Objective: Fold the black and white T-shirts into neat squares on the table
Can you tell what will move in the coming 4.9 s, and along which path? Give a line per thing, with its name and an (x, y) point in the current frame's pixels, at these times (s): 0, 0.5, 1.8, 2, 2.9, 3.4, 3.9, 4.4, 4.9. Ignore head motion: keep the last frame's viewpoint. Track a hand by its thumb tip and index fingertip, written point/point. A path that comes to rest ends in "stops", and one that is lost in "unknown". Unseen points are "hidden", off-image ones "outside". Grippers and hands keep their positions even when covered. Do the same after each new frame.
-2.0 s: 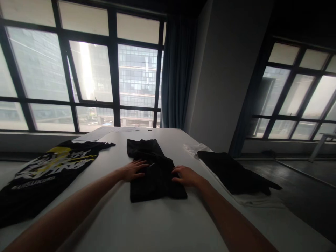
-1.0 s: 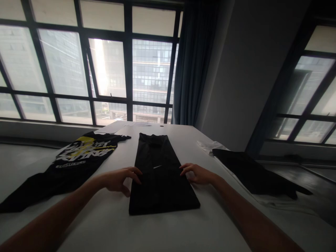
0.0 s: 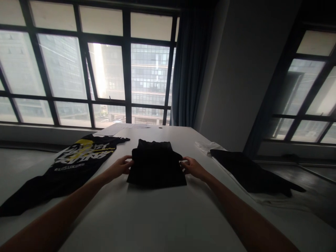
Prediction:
plain black T-shirt: (156, 165) (156, 166) (157, 164) (157, 162) (157, 173) (156, 172) (155, 171) (156, 171) (157, 175)
left hand: (137, 163)/(136, 161) (136, 173)/(139, 164) (136, 178)/(139, 171) (138, 171)/(139, 164) (137, 183)/(136, 173) (134, 172)/(135, 166) (151, 188)/(154, 175) (130, 174)/(136, 170) (133, 176)/(136, 177)
right hand: (178, 162)/(178, 161) (175, 171)/(175, 164) (180, 177)/(177, 167) (180, 169)/(177, 162) (179, 175)/(180, 171) (179, 167)/(176, 167) (164, 182)/(162, 170) (186, 177)/(175, 170) (184, 174)/(179, 177)

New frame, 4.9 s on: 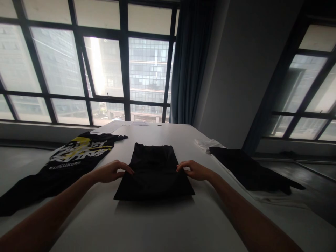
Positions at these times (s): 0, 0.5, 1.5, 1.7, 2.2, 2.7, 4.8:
plain black T-shirt: (154, 173) (154, 168) (152, 171) (152, 171) (165, 175) (163, 171) (204, 142)
left hand: (129, 174)/(132, 175) (135, 168)/(134, 160) (146, 177)/(145, 165) unknown
right hand: (182, 172)/(177, 174) (175, 165)/(175, 158) (161, 175)/(159, 165) (163, 173)/(163, 163) (179, 160)/(184, 158) (179, 160)/(178, 149) (188, 163)/(188, 162)

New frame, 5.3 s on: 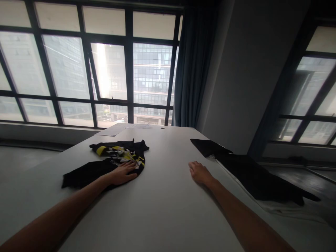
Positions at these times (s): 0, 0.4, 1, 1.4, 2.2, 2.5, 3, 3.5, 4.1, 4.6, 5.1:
black T-shirt with white and yellow print: (109, 164) (141, 165) (160, 161) (156, 151) (149, 178) (148, 180) (155, 178) (156, 176) (159, 161) (159, 159) (159, 158)
left hand: (137, 176)/(139, 167) (138, 175)/(141, 168) (125, 171)/(126, 170) (117, 149)/(117, 148) (117, 184)/(122, 163) (117, 166)/(117, 164) (124, 162)/(123, 161) (135, 163)/(131, 155) (139, 153)/(136, 148) (126, 179)/(128, 172) (116, 175)/(112, 176)
right hand: (191, 169)/(188, 165) (189, 169)/(185, 168) (209, 152)/(206, 153) (200, 103)/(201, 99) (183, 176)/(182, 161) (183, 175)/(180, 162) (183, 174)/(182, 163) (184, 174)/(183, 163) (179, 160)/(182, 152) (189, 176)/(187, 171) (194, 174)/(193, 175)

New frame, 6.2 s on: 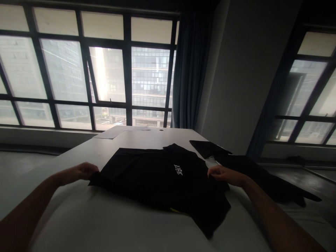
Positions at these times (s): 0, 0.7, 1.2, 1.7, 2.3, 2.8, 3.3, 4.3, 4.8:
black T-shirt with white and yellow print: (160, 178) (158, 171) (157, 174) (157, 174) (155, 174) (156, 174) (155, 179) (149, 186) (153, 183)
left hand: (98, 177)/(98, 179) (101, 177)/(103, 170) (108, 177)/(109, 169) (107, 175)/(104, 173) (108, 171)/(105, 171) (120, 172)/(123, 165) (122, 192)/(129, 177) (118, 154)/(120, 154) (105, 169)/(107, 169)
right hand: (206, 174)/(208, 178) (210, 180)/(207, 173) (202, 174)/(201, 166) (198, 171)/(197, 169) (196, 161)/(195, 157) (188, 169)/(187, 162) (187, 178)/(187, 169) (178, 150)/(175, 146) (198, 173)/(190, 165)

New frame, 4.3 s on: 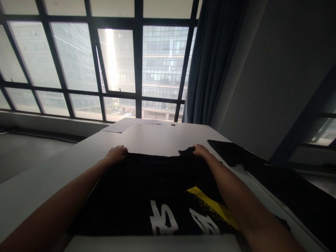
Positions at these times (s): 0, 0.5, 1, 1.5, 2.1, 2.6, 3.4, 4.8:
black T-shirt with white and yellow print: (160, 194) (168, 198) (170, 202) (167, 198) (161, 191) (145, 172) (158, 173) (186, 190)
left hand: (126, 154)/(128, 154) (110, 175)/(113, 174) (108, 181)/(108, 180) (122, 188)/(126, 172) (118, 188)/(119, 169) (117, 176)/(115, 163) (125, 185)/(126, 185) (165, 182)/(165, 176)
right hand: (195, 152)/(191, 147) (228, 192)/(216, 178) (231, 195)/(224, 190) (210, 197)/(209, 177) (201, 185)/(206, 177) (178, 154)/(178, 148) (171, 168)/(172, 162) (210, 184)/(206, 181)

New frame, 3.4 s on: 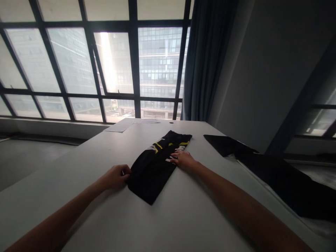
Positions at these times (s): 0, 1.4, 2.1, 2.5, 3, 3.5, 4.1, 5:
black T-shirt with white and yellow print: (159, 164) (182, 174) (181, 174) (179, 172) (179, 174) (184, 187) (174, 180) (173, 179)
left hand: (130, 174)/(131, 175) (163, 167)/(164, 165) (160, 177)/(164, 172) (172, 196)/(172, 179) (151, 181)/(165, 177) (158, 193)/(166, 196) (159, 178)/(153, 162) (174, 191)/(173, 175)
right hand: (170, 159)/(170, 155) (202, 167)/(200, 167) (202, 182)/(201, 179) (189, 180)/(185, 171) (205, 184)/(194, 178) (212, 196)/(206, 195) (193, 177)/(190, 168) (177, 184)/(175, 171)

